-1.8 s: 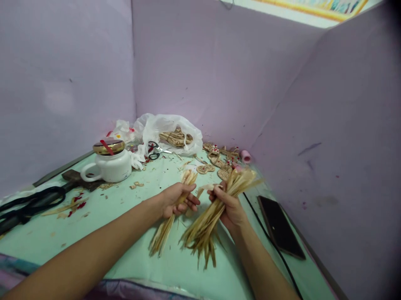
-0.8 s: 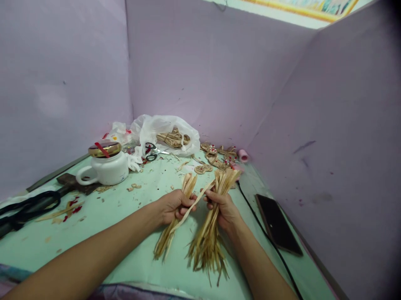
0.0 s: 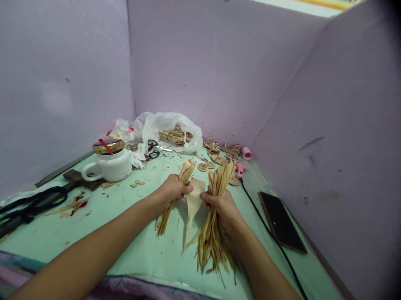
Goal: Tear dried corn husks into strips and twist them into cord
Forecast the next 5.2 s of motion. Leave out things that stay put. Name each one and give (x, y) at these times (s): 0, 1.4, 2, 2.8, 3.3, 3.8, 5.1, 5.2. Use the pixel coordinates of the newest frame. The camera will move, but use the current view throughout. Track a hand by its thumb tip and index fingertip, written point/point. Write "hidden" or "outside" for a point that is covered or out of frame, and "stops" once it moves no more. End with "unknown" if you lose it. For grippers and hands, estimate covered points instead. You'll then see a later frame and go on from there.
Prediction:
large bundle of corn husk strips: (214, 215) hidden (212, 216) (211, 216) (213, 216) (264, 211) (208, 219) (209, 218)
small bunch of dried corn husks: (175, 193) (166, 184) (178, 199) (178, 200) (177, 201) (166, 187) (186, 200) (186, 200)
left hand: (195, 189)/(187, 187) (183, 182)/(176, 179) (195, 200)/(191, 198) (197, 194)/(192, 195) (197, 193)/(197, 195) (184, 179)/(181, 179) (192, 185)/(194, 184) (190, 180)/(193, 182)

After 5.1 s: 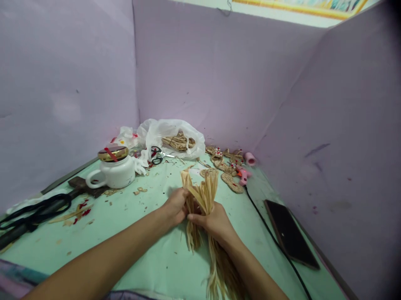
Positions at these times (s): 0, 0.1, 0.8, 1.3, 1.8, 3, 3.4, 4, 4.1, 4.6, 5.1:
small bunch of dried corn husks: (190, 208) (190, 208) (195, 208) (184, 204) (185, 203) (185, 202) (189, 204) (191, 207) (192, 207) (187, 207) (182, 199)
left hand: (196, 192)/(198, 191) (193, 188)/(197, 190) (207, 202)/(209, 199) (203, 197)/(198, 198) (201, 202)/(195, 203) (197, 199)/(196, 201) (200, 200)/(202, 200) (202, 210)/(203, 212) (203, 210)/(203, 211) (205, 205)/(205, 203) unknown
right hand: (192, 217)/(193, 208) (194, 217)/(198, 213) (198, 207)/(200, 199) (203, 204)/(208, 203) (202, 203)/(204, 203) (202, 206)/(208, 203) (201, 205)/(205, 202) (204, 210)/(205, 205) (205, 209)/(205, 204) (207, 206)/(204, 199) (211, 204)/(210, 199)

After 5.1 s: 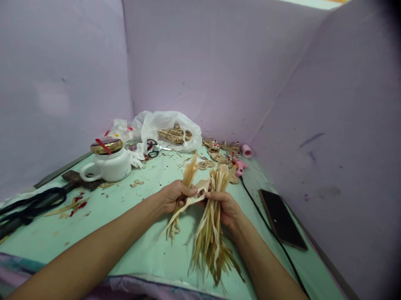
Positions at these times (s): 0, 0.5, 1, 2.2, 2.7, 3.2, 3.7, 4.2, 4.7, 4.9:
large bundle of corn husk strips: (214, 217) (227, 210) (243, 207) (207, 216) (212, 212) (253, 213) (212, 217) (218, 212) stops
small bunch of dried corn husks: (178, 191) (175, 185) (170, 177) (186, 195) (177, 191) (181, 197) (185, 204) (183, 202) (188, 205) (183, 202)
right hand: (206, 194)/(205, 189) (223, 187)/(223, 181) (242, 188)/(236, 177) (198, 194)/(198, 192) (206, 187)/(211, 186) (253, 183)/(248, 176) (204, 186)/(204, 192) (210, 185)/(217, 187) (207, 187)/(213, 189) (211, 185)/(217, 186)

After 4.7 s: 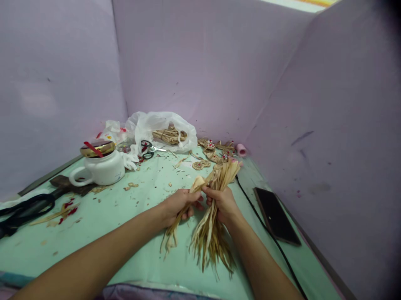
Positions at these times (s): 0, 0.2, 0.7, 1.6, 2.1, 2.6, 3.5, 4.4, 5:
large bundle of corn husk strips: (212, 215) (214, 213) (215, 207) (216, 215) (214, 215) (208, 216) (211, 215) (212, 214) (218, 210)
small bunch of dried corn husks: (184, 207) (178, 204) (179, 207) (172, 205) (177, 206) (179, 212) (173, 218) (178, 216) (179, 218)
long tan corn husk: hidden (189, 201) (207, 190) (181, 219) (191, 224) (182, 228) (173, 231) (178, 234) (177, 229)
left hand: (202, 195)/(201, 201) (191, 189)/(196, 194) (198, 199)/(198, 194) (194, 191)/(197, 196) (191, 180)/(198, 193) (203, 192)/(201, 207) (201, 187)/(194, 204) (202, 190)/(191, 203) (206, 195)/(203, 210)
right hand: (203, 187)/(208, 190) (206, 186)/(212, 187) (224, 178)/(227, 179) (207, 189)/(210, 188) (203, 191)/(210, 189) (197, 192)/(201, 195) (200, 185)/(208, 187) (199, 187)/(206, 187) (206, 185)/(215, 186)

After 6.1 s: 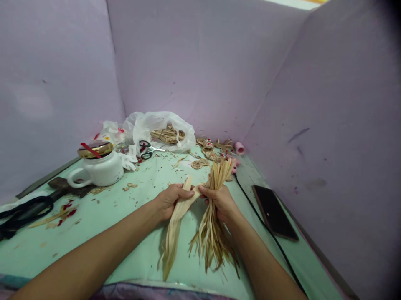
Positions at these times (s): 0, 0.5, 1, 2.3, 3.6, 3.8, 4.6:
large bundle of corn husk strips: (212, 214) (208, 216) (208, 216) (206, 215) (204, 213) (203, 215) (254, 202)
small bunch of dried corn husks: (179, 210) (178, 210) (177, 207) (176, 207) (179, 209) (179, 209) (163, 192)
left hand: (195, 196)/(199, 191) (196, 192)/(195, 189) (191, 187)/(190, 184) (193, 192)/(191, 192) (196, 197)/(194, 195) (196, 194)/(195, 194) (175, 173)/(171, 175)
right hand: (198, 188)/(202, 189) (194, 191)/(195, 190) (197, 191)/(200, 185) (195, 193)/(198, 187) (193, 195)/(196, 195) (194, 193)/(196, 192) (255, 178)/(253, 171)

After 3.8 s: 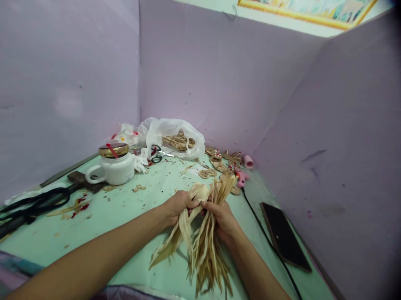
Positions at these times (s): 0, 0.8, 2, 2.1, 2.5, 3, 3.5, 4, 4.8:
large bundle of corn husk strips: (210, 227) (265, 221) (211, 225) (211, 226) (211, 226) (222, 220) (270, 224) (214, 231) (215, 228)
small bunch of dried corn husks: (185, 217) (172, 198) (184, 214) (184, 214) (185, 218) (181, 207) (174, 204) (186, 225) (187, 222)
left hand: (204, 205)/(203, 204) (185, 180)/(181, 181) (200, 205)/(196, 205) (200, 205)/(196, 206) (204, 204)/(196, 206) (193, 190)/(192, 195) (191, 185)/(188, 187) (210, 209)/(205, 214) (203, 203)/(206, 202)
right hand: (202, 203)/(204, 202) (267, 195)/(266, 188) (201, 204)/(202, 197) (201, 204)/(202, 197) (202, 206)/(202, 200) (220, 196)/(222, 193) (272, 193)/(265, 181) (205, 200)/(203, 210) (206, 199)/(208, 201)

